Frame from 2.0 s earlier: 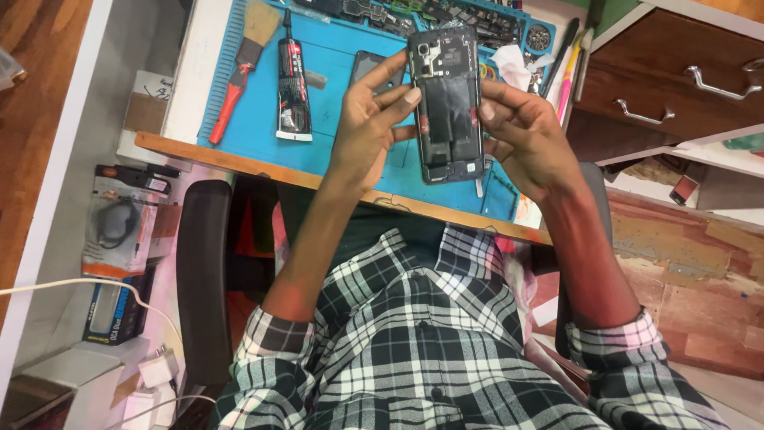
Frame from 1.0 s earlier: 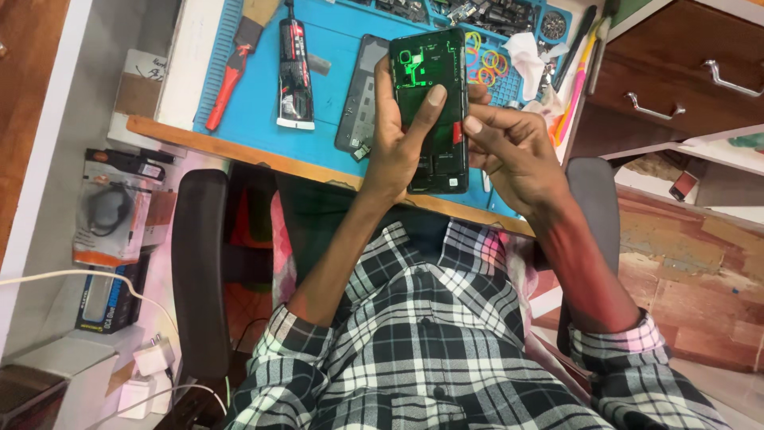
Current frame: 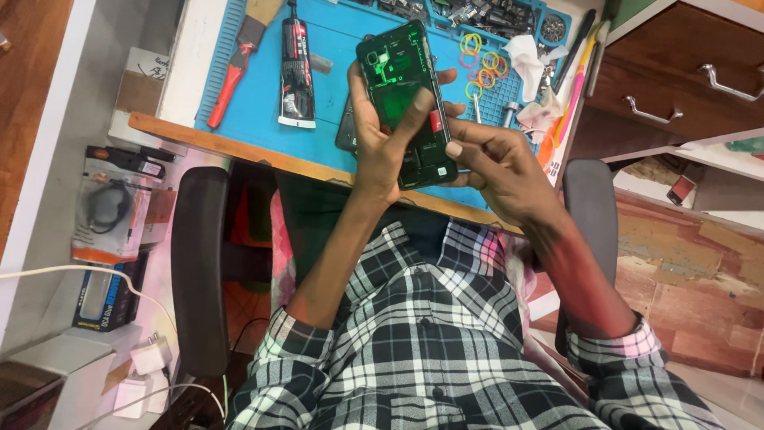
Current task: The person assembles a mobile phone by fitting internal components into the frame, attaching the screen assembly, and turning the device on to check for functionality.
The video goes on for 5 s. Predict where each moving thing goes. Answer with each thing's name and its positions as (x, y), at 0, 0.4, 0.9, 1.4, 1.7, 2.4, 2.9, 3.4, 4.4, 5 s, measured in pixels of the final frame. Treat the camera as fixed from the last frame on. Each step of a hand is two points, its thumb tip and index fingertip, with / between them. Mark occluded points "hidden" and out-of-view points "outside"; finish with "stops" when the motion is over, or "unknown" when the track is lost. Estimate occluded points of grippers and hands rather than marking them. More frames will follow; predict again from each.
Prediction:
smartphone with exposed back: (408, 105) (403, 105) (394, 105) (387, 104) (387, 106) (365, 123) (381, 119) (395, 135) (419, 147) (414, 154)
left hand: (427, 95)/(397, 52) (434, 109)/(386, 54) (425, 106)/(374, 56) (412, 97)/(354, 58) (411, 97)/(358, 61) (316, 89)/(333, 71) (322, 97)/(305, 67) (375, 117)/(341, 96) (394, 133)/(360, 115) (407, 140)/(367, 119)
right hand: (452, 146)/(428, 125) (455, 143)/(427, 134) (450, 145)/(425, 145) (434, 154)/(415, 140) (453, 142)/(422, 135) (447, 159)/(444, 141) (447, 160)/(452, 140) (455, 159)/(458, 148) (456, 165)/(463, 141) (460, 170)/(465, 155)

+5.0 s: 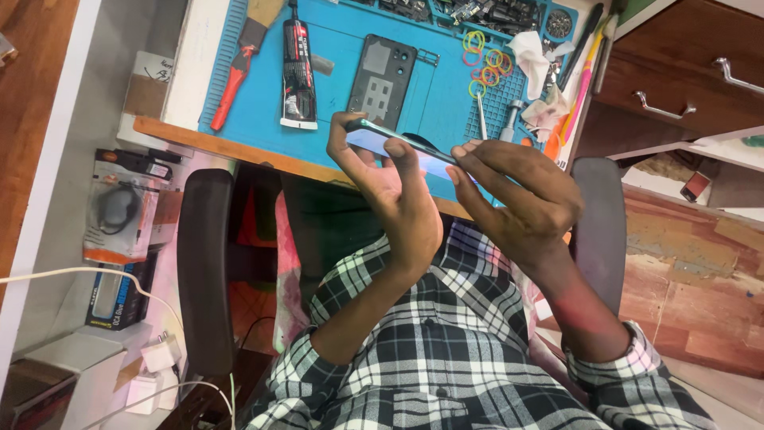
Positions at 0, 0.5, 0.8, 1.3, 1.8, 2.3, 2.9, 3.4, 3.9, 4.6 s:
smartphone with exposed back: (412, 152) (425, 161) (436, 169) (457, 163) (465, 130) (467, 131) (473, 132) (475, 126) (464, 123) (463, 121)
left hand: (404, 138)/(365, 117) (445, 169)/(400, 138) (453, 179)/(412, 149) (478, 162)/(459, 135) (484, 137)/(440, 93) (487, 140)/(457, 100) (510, 149)/(468, 75) (493, 137)/(475, 87) (475, 116)/(467, 92) (447, 102)/(444, 83)
right hand: (458, 167)/(462, 153) (457, 177)/(464, 159) (465, 177)/(471, 163) (490, 173)/(506, 150) (499, 132)/(510, 113) (492, 126)/(498, 117) (492, 121)/(501, 94) (490, 111)/(492, 97) (497, 117)/(501, 94) (496, 117)/(504, 85)

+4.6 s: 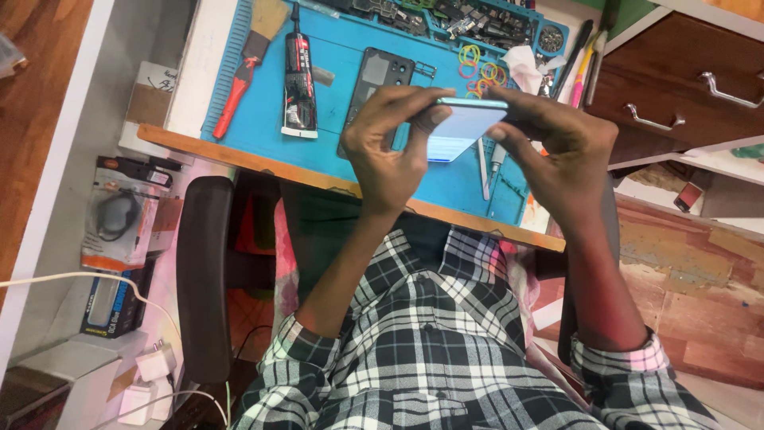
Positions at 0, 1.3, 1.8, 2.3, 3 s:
smartphone with exposed back: (461, 127) (459, 92) (463, 92) (464, 102) (464, 103)
left hand: (445, 108)/(442, 89) (394, 104)/(430, 64) (406, 111)/(430, 67) (410, 119)/(430, 77) (408, 122)/(429, 77)
right hand: (494, 123)/(500, 91) (459, 186)/(500, 52) (462, 156)/(507, 49) (467, 154)/(524, 45) (475, 137)/(526, 51)

